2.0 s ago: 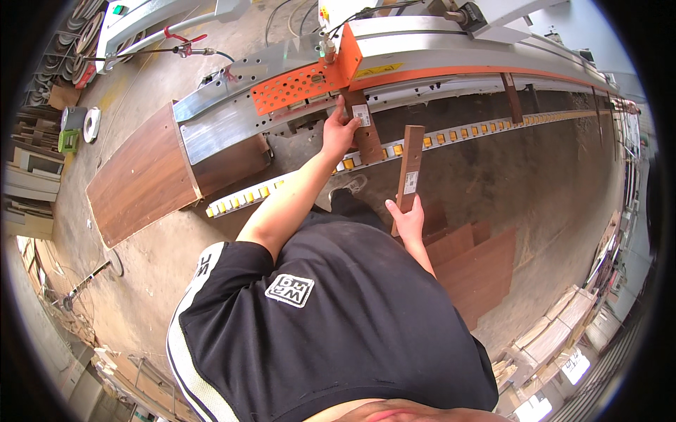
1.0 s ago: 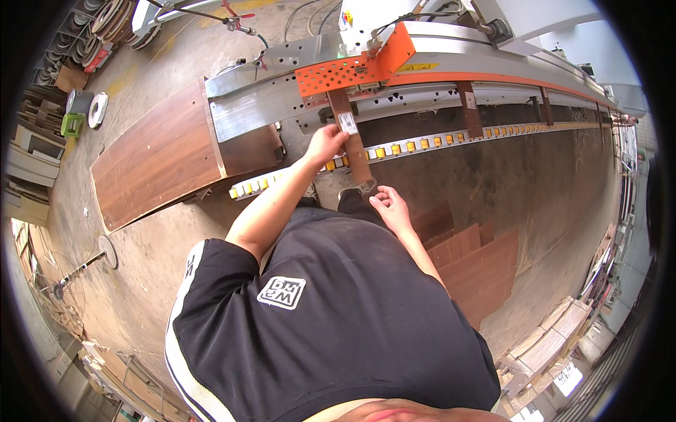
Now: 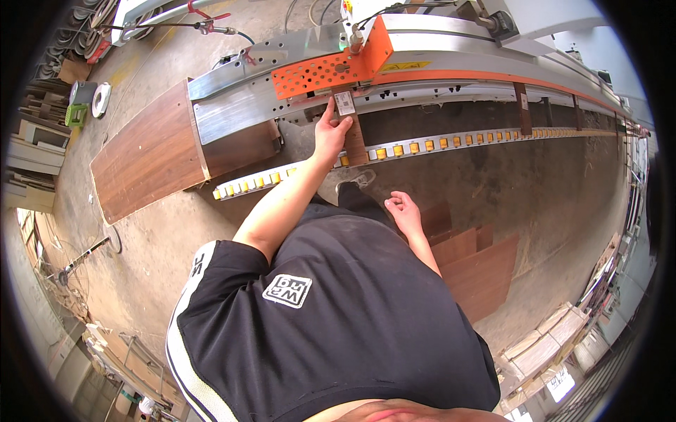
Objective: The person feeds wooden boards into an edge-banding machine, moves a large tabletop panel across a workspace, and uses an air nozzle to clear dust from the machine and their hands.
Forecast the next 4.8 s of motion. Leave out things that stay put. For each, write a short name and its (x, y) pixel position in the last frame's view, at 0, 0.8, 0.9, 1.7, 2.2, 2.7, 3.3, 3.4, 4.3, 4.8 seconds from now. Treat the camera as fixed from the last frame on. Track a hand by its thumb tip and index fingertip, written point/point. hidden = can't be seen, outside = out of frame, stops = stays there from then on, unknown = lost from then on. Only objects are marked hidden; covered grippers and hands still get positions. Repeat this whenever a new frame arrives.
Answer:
narrow brown wooden strip: (350, 127) (428, 113) (428, 113) (428, 113) (428, 113) (428, 113) (428, 113) (428, 113) hidden hidden
large brown tabletop panel: (483, 276) (483, 276) (483, 276) (483, 276) (483, 276) (483, 276) (483, 276) (483, 276) (483, 276) (387, 313)
left hand: (350, 121)/(332, 101) (395, 123)/(394, 112) (379, 139)/(379, 127) (331, 163)/(336, 142) (330, 154)/(331, 131) (332, 150)/(327, 136) (336, 163)/(332, 138) (336, 167)/(335, 140) (358, 304)/(353, 301) (364, 299)/(363, 293)
right hand: (387, 203)/(393, 194) (508, 389)/(515, 381) outside/(483, 420) outside outside outside outside outside (270, 329)/(268, 323) (251, 322)/(249, 317)

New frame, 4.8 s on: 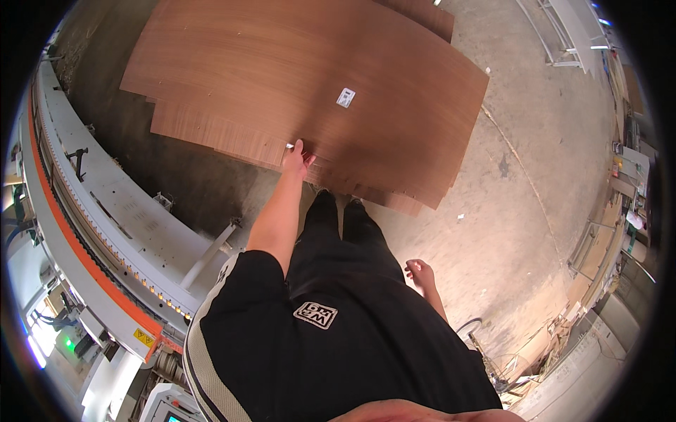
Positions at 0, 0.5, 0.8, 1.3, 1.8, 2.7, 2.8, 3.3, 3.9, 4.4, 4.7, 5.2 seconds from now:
large brown tabletop panel: (306, 82) (318, 116) (319, 107) (276, 111) (209, 151) outside outside outside (314, 421) (323, 402) outside outside
left hand: (300, 140)/(300, 142) (314, 202)/(321, 205) (286, 211)/(293, 214) (222, 189)/(232, 191) (239, 197)/(256, 197) (306, 330)/(300, 305) (327, 345)/(316, 322) (391, 346)/(379, 334) (417, 341)/(407, 331) (411, 351)/(404, 341) (406, 353)/(400, 343) (408, 345)/(402, 334)
right hand: (408, 262)/(406, 264) (414, 204)/(415, 208) (421, 104)/(426, 102) (408, 69)/(419, 74) (503, 73)/(505, 77) (567, 30)/(543, 42) (549, 23)/(512, 43) (214, 408)/(210, 400) (251, 374)/(246, 366) (283, 325)/(287, 315) (307, 306)/(316, 297) (288, 310)/(299, 299)

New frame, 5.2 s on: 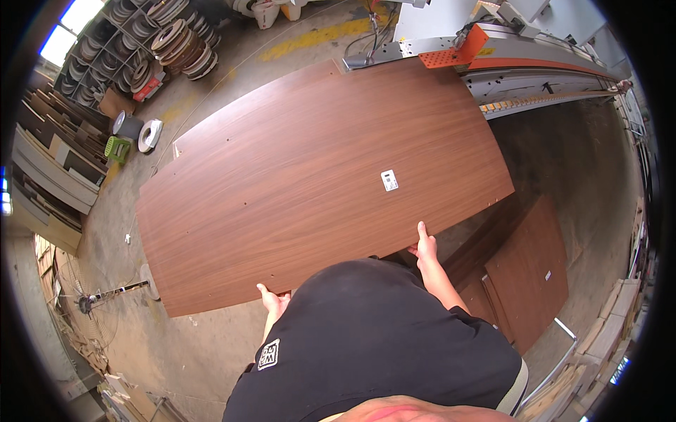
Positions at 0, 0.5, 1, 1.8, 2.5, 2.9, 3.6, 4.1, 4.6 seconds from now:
large brown tabletop panel: (322, 177) (330, 173) (364, 166) (353, 172) (375, 161) (400, 159) (442, 140) (467, 137) (488, 135)
left hand: (257, 285)/(269, 280) (260, 290)/(272, 286) (293, 276)/(308, 270) (297, 269)/(310, 268) (276, 269)/(281, 272) (307, 259)/(312, 263) (293, 266)/(293, 270) (340, 238)/(338, 241) (353, 218)/(349, 216)
right hand: (422, 222)/(414, 231) (427, 225)/(418, 237) (461, 207)/(452, 216) (443, 209)/(431, 214) (390, 234)/(383, 241) (373, 245)/(366, 252) (407, 227)/(394, 235) (440, 214)/(427, 222) (461, 211)/(446, 218)

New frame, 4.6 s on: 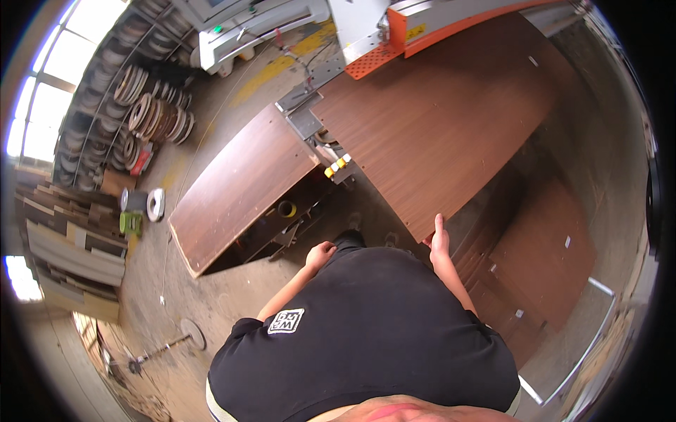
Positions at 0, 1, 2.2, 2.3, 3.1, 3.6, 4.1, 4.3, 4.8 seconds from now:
large brown tabletop panel: (449, 121) (530, 55) stops
air nozzle gun with hose: (285, 50) (285, 50) (285, 50) (285, 50) (285, 50) (285, 50) (284, 52) (279, 45) (433, 196)
left hand: (336, 248)/(334, 246) (352, 170)/(340, 160) (370, 180)/(367, 162) (371, 180)/(367, 162) (374, 183)/(368, 168) (309, 97)/(307, 95) (294, 57)/(289, 59) (286, 46)/(284, 46) (418, 187)/(417, 173)
right hand: (440, 214)/(428, 224) (383, 299)/(375, 301) (407, 290)/(403, 293) (406, 292)/(402, 295) (404, 297)/(403, 297) (416, 288)/(413, 294) (402, 299)/(400, 304) (388, 308)/(388, 311) (410, 303)/(407, 302)

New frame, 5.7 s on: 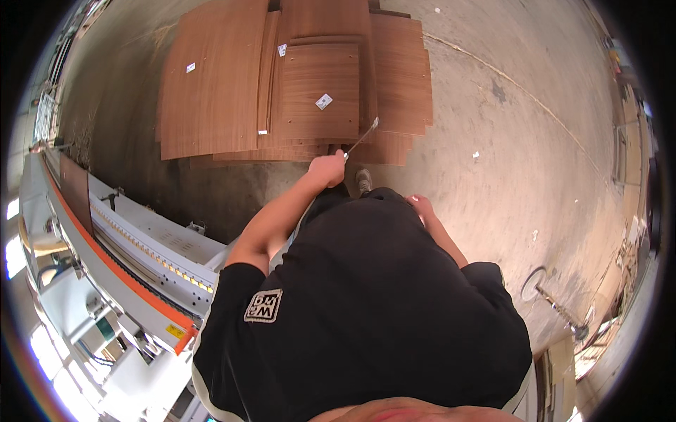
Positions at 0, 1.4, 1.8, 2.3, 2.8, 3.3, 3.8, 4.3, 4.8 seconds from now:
air nozzle gun with hose: (342, 158) (230, 105) (182, 168) (192, 201) (257, 224) (319, 230) (294, 273) (308, 359) (273, 404)
left hand: (338, 168)/(336, 159) (247, 110)/(246, 116) (202, 161)/(203, 163) (204, 194)/(206, 197) (272, 217)/(273, 221) (333, 228)/(331, 228) (306, 263)/(305, 267) (323, 343)/(314, 340) (271, 394)/(272, 395)
right hand: (406, 197)/(407, 200) (397, 188)/(397, 192) (388, 167)/(388, 170) (394, 168)/(396, 172) (393, 153)/(394, 156) (417, 194)/(420, 195) (398, 181)/(400, 186) (289, 199)/(300, 205) (329, 229)/(338, 224)

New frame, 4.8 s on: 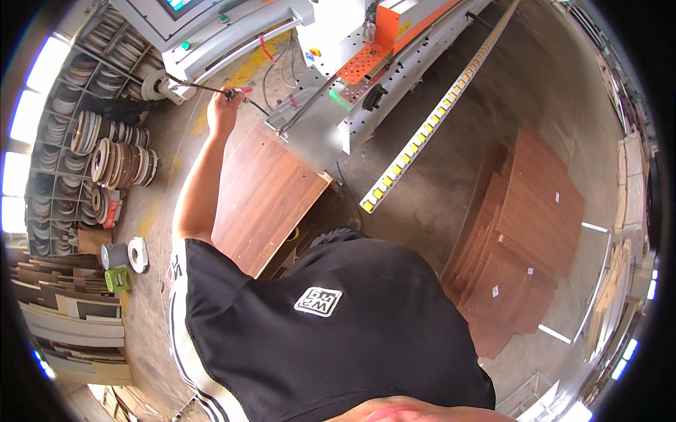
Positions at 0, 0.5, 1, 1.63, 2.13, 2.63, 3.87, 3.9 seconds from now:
air nozzle gun with hose: (229, 94) (260, 61) (268, 64) stops
left hand: (240, 94)/(236, 93) (269, 60)/(263, 66) (376, 168)/(377, 153) (388, 200)/(395, 191) (383, 197)/(387, 193) (461, 202)/(473, 186) unknown
right hand: (420, 265)/(419, 273) (427, 285)/(423, 290) (421, 291)/(419, 292) (430, 293)/(430, 290) (426, 292)/(426, 292) (464, 274)/(459, 275) (504, 310)/(511, 305) (503, 310)/(511, 304)

